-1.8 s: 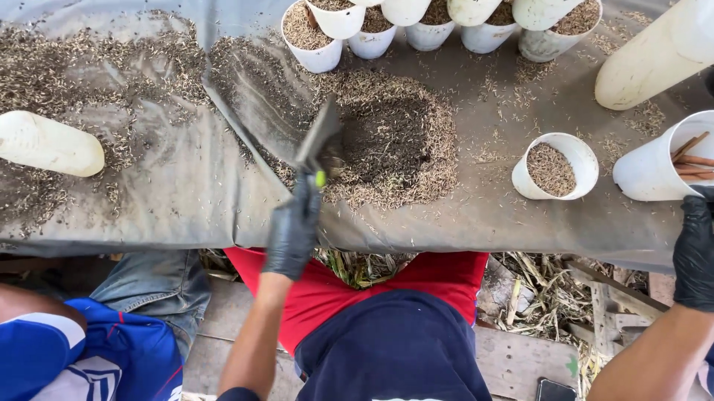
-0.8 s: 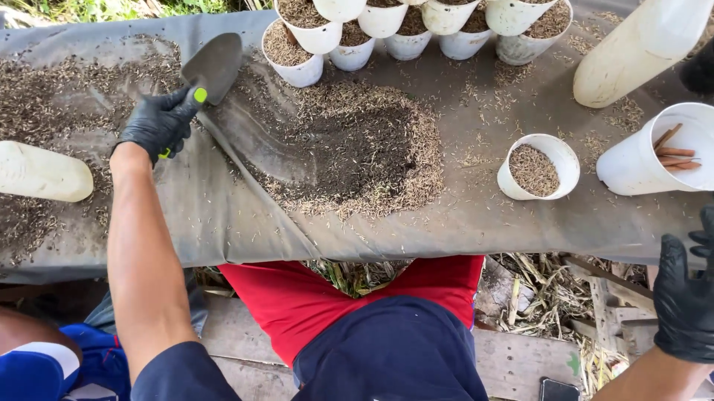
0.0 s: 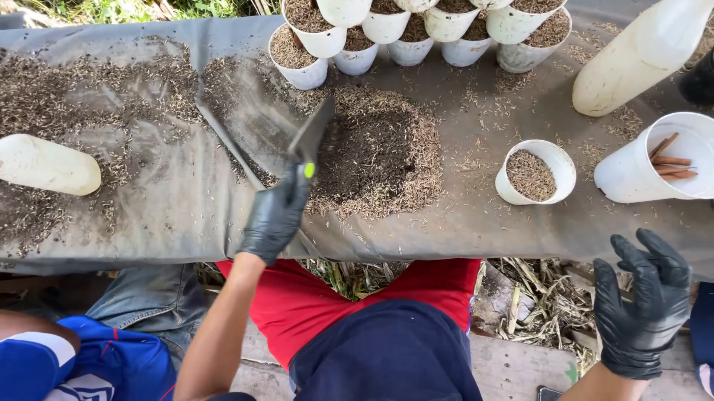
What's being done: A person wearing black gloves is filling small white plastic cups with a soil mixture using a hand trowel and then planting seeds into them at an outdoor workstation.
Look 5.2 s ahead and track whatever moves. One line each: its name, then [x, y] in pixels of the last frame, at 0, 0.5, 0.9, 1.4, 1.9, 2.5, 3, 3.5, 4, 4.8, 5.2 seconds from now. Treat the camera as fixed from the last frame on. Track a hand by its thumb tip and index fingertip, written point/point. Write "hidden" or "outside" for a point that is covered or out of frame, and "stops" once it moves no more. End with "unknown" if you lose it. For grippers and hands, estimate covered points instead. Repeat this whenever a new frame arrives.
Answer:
hand trowel with green spot on handle: [308, 145] [287, 147] [230, 129] [224, 124] [234, 134] [256, 163] [260, 166] [253, 155] [265, 157] [376, 152] [418, 166]
pile of soil and rice husk mixture: [373, 153] [378, 148] [378, 148] [378, 148] [378, 148] [378, 148] [378, 148] [378, 148] [378, 148] [396, 147] [379, 145]
left hand: [304, 173]/[311, 174] [293, 199]/[284, 194] [231, 174]/[220, 140] [229, 174]/[229, 181] [238, 185]/[224, 149] [266, 220]/[252, 181] [271, 225]/[257, 201] [265, 212]/[250, 173] [272, 212]/[268, 198] [378, 221]/[346, 179] [402, 248]/[403, 224]
right hand: [602, 254]/[620, 242] [590, 253]/[601, 242] [556, 256]/[561, 242] [540, 249]/[545, 233] [537, 255]/[534, 242] [529, 258]/[529, 246] [515, 258]/[513, 244] [490, 262]/[485, 247] [483, 266]/[480, 249] [410, 227]/[402, 212] [420, 212]/[418, 199]

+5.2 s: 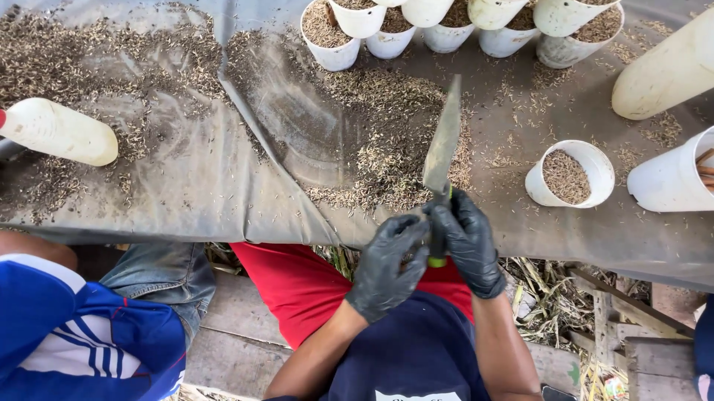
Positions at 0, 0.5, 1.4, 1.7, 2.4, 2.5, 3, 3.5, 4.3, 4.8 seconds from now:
hand trowel with green spot on handle: [440, 162] [396, 237] [350, 195] [361, 205] [420, 190] [431, 187] [513, 156] [537, 168] [556, 179] [525, 224]
pile of soil and rice husk mixture: [402, 140] [402, 140] [407, 131] [410, 130] [413, 129] [414, 127] [418, 139] [435, 149] [442, 136] [442, 136]
left hand: [420, 245]/[423, 221] [323, 222]/[311, 227] [320, 216]/[313, 223] [318, 214]/[312, 223] [315, 216]/[309, 224] [318, 220]/[313, 228] [354, 143]/[349, 113] [441, 139]/[438, 126] [476, 184]/[469, 169] [436, 266]/[441, 255]
right hand: [438, 209]/[437, 195] [431, 248]/[424, 234] [383, 217]/[374, 201] [389, 217]/[380, 209] [453, 212]/[442, 202] [463, 211]/[452, 201] [524, 212]/[513, 169] [556, 224]/[561, 179] [574, 245]/[584, 207] [562, 278]/[564, 247]

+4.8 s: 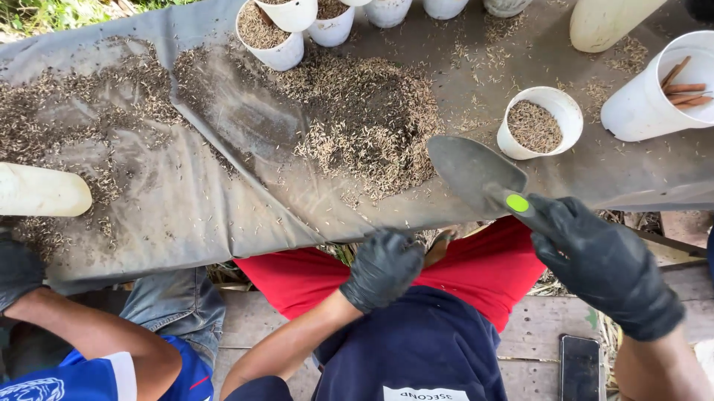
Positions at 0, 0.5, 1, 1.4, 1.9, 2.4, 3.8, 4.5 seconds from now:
hand trowel with green spot on handle: [493, 186] [499, 193] [492, 182] [491, 199] [460, 176] [440, 145] [475, 160] [440, 96]
pile of soil and rice husk mixture: [370, 125] [370, 125] [370, 125] [370, 125] [374, 118] [381, 119] [391, 113] [385, 136]
left hand: [417, 246]/[419, 235] [393, 175]/[383, 175] [393, 171]/[389, 167] [404, 263]/[402, 263] [351, 139]/[355, 128] [366, 73]/[371, 53] [401, 237]/[401, 227] [364, 103]/[330, 75]
right hand: [538, 233]/[534, 202] [547, 240]/[524, 208] [539, 232]/[525, 200] [541, 244]/[520, 210] [510, 207]/[479, 181] [491, 175]/[470, 143] [532, 188]/[503, 157] [472, 118]/[475, 105]

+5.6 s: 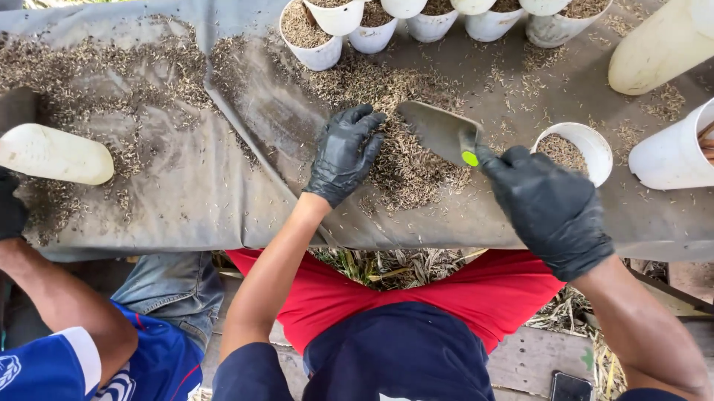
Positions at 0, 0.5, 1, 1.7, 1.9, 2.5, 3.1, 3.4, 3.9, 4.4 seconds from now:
hand trowel with green spot on handle: [453, 139] [434, 157] [476, 118] [458, 103] [446, 63] [422, 65] [391, 95] [466, 60] [440, 108] [445, 148]
left hand: [377, 134]/[383, 117] [352, 129]/[361, 114] [353, 128]/[356, 107] [339, 98]/[342, 89] [340, 85]/[325, 71] [336, 96]/[329, 86] [355, 120]/[351, 80] [363, 102]/[354, 71] [374, 96]/[384, 76] [413, 197]/[399, 149]
right hand: [506, 158]/[473, 130] [489, 173]/[457, 153] [522, 148]/[493, 117] [511, 128]/[484, 92] [471, 62]/[502, 80] [468, 76]/[461, 66] [437, 90]/[418, 86] [493, 74]/[513, 93] [482, 151]/[475, 130] [498, 176]/[476, 152]

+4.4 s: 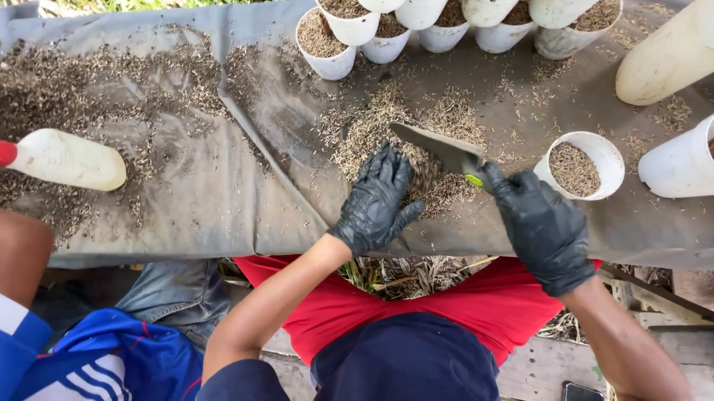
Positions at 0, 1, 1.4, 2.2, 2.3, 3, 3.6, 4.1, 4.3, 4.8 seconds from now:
hand trowel with green spot on handle: [455, 156] [507, 148] [499, 149] [456, 204] [433, 233] [504, 262] [514, 212] [534, 160] [514, 150] [465, 158]
pile of soil and rice husk mixture: [407, 154] [419, 161] [415, 161] [416, 156] [416, 156] [416, 156] [416, 156] [430, 158] [429, 158] [420, 157]
left hand: [423, 205]/[408, 157] [401, 109]/[387, 71] [377, 102]/[376, 100] [380, 252]/[381, 229] [366, 243]/[364, 221] [390, 271]/[392, 237] [381, 244]/[362, 193] [427, 168]/[418, 100] [424, 166]/[429, 133] [398, 177]/[402, 147]
right hand: [507, 184]/[487, 160] [534, 207]/[532, 161] [526, 208]/[529, 168] [507, 249]/[498, 217] [499, 270]/[479, 243] [574, 307]/[550, 271] [569, 278]/[561, 235] [566, 219]/[582, 190] [541, 186]/[563, 214] [502, 208]/[521, 208]

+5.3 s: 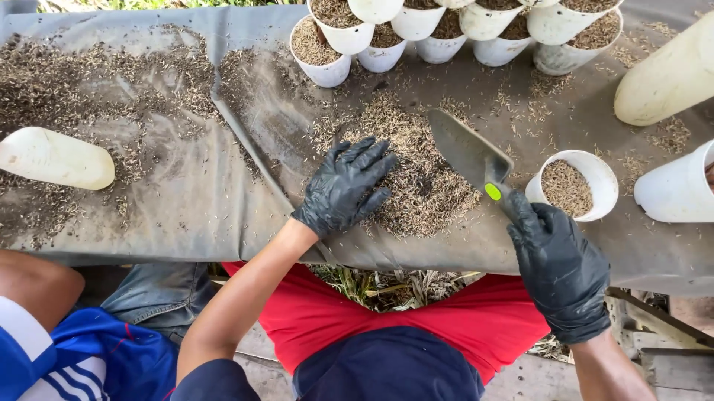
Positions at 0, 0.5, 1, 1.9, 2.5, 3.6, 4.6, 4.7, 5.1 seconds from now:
hand trowel with green spot on handle: [480, 162] [501, 156] [514, 154] [482, 129] [459, 163] [499, 183] [512, 189] [516, 188] [527, 193]
pile of soil and rice husk mixture: [408, 165] [411, 172] [435, 168] [410, 178] [407, 175] [408, 174] [406, 174] [408, 176] [416, 185]
left hand: [388, 189]/[398, 154] [436, 177]/[431, 164] [437, 167]/[442, 148] [385, 178]/[387, 139] [399, 199]/[408, 154] [422, 183]/[409, 123] [437, 183]/[443, 154] [422, 159]/[441, 151] [443, 169]/[459, 105]
right hand: [513, 224]/[531, 203] [534, 225]/[545, 196] [542, 227]/[556, 203] [510, 168]/[519, 163] [498, 218]/[518, 213] [538, 253]/[534, 221] [548, 260]/[551, 235] [551, 261]/[552, 235] [566, 268]/[567, 243]

